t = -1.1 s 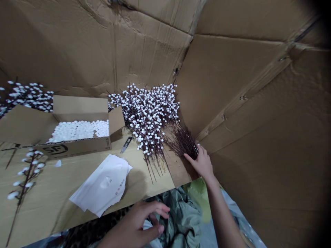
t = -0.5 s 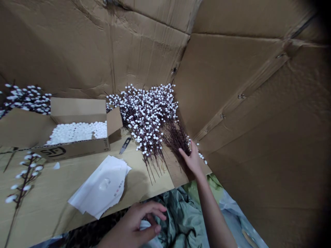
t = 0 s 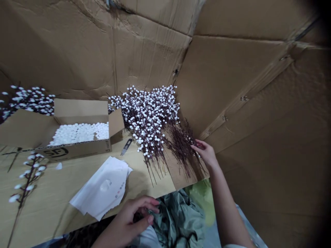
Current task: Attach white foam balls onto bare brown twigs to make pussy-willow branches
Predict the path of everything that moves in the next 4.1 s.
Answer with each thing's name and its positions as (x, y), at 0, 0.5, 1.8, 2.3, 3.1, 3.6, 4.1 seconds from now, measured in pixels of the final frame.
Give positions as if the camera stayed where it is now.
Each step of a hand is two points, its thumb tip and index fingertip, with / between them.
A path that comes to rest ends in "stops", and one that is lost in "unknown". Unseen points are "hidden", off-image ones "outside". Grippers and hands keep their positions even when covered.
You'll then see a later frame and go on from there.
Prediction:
bare brown twig: hidden (201, 119) (165, 130) (149, 111) (111, 106) (167, 151) (176, 143)
brown twig with one white ball: hidden (204, 123) (175, 140) (170, 142) (182, 132) (189, 138) (197, 148)
left hand: (155, 216)/(158, 205) (152, 204)/(154, 198) (178, 147)/(171, 139) (170, 149)/(152, 136) (129, 137)/(123, 130) (181, 172)/(172, 162) (189, 158)/(184, 154)
right hand: (194, 141)/(194, 140) (209, 133)/(209, 127) (177, 156)/(183, 141) (175, 162)/(182, 147) (185, 157)/(191, 145) (191, 150)/(190, 146) (201, 137)/(201, 139)

